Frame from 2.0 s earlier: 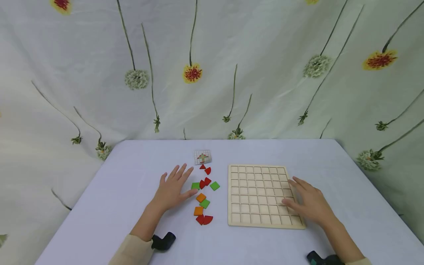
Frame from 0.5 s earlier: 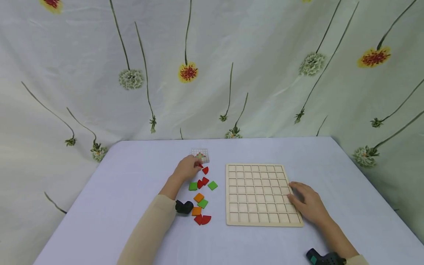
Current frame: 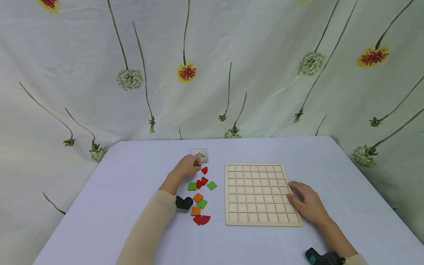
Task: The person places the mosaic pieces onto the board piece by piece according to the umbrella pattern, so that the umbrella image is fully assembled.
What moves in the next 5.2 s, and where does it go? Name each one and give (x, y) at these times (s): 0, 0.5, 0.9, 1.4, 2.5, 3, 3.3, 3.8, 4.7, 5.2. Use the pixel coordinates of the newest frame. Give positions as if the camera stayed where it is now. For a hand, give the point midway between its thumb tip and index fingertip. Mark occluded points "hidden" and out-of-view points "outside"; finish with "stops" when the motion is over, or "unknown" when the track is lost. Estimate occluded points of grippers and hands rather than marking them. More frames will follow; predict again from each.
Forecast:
red triangle tile: (197, 165) (196, 164) (196, 164) (205, 160) (239, 163) (245, 164) (248, 165) (254, 166) (255, 167) (256, 169)
left hand: (192, 167) (191, 166) (190, 166) (199, 161) (232, 163) (238, 163) (240, 164) (245, 164) (248, 166) (248, 167)

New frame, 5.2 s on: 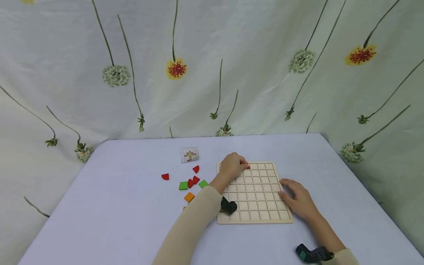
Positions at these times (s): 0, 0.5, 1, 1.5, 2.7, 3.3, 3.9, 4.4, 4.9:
red quarter-circle tile: (166, 177) (166, 177) (166, 177) (166, 177) (166, 176) (172, 177) (167, 177) (166, 177) (176, 170)
left hand: (240, 165) (235, 161) (221, 161) (198, 161) (157, 177) (161, 176) (163, 177) (161, 177) (171, 169)

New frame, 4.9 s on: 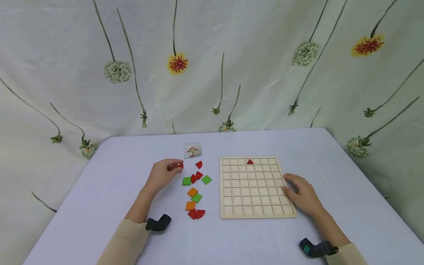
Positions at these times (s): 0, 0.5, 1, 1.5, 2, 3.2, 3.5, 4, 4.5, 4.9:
red quarter-circle tile: (179, 166) (192, 165) (211, 170) (226, 169) (235, 167) (242, 167) stops
left hand: (174, 165) (189, 166) (204, 168) (216, 168) (225, 166) (234, 163) stops

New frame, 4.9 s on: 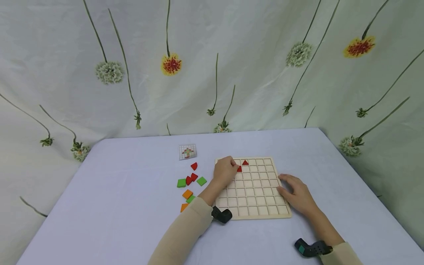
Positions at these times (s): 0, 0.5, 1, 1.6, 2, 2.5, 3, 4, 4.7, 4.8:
green square tile: (182, 183) (182, 183) (182, 183) (182, 183) (182, 183) (182, 182) (182, 182) (199, 173) (218, 172) (222, 172)
left hand: (229, 166) (220, 164) (212, 165) (194, 169) (182, 172) (176, 180) (176, 183) (193, 175) (213, 173) (216, 173)

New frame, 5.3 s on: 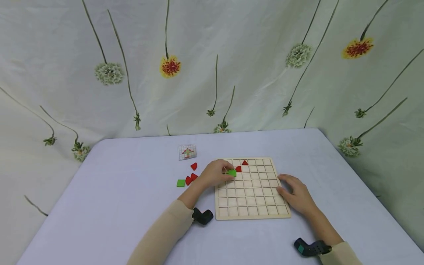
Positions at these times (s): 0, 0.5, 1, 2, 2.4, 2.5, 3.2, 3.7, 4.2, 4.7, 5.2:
green square tile: (232, 173) (242, 169) (244, 168) stops
left hand: (226, 173) (235, 170) (238, 168) (240, 167) (239, 167) (238, 167) (212, 161) (195, 163) (188, 166) stops

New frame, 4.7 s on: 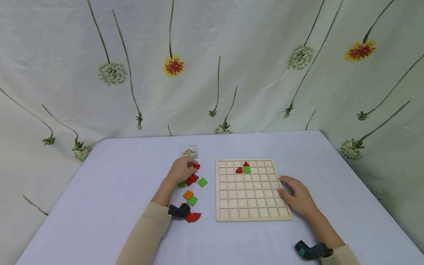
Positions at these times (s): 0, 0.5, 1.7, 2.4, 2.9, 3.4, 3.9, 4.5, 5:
red quarter-circle tile: (197, 167) (196, 167) (209, 163) (226, 166) (236, 167) (248, 167) (254, 169) stops
left hand: (189, 167) (189, 168) (203, 164) (221, 164) (230, 164) (241, 163) (246, 166) stops

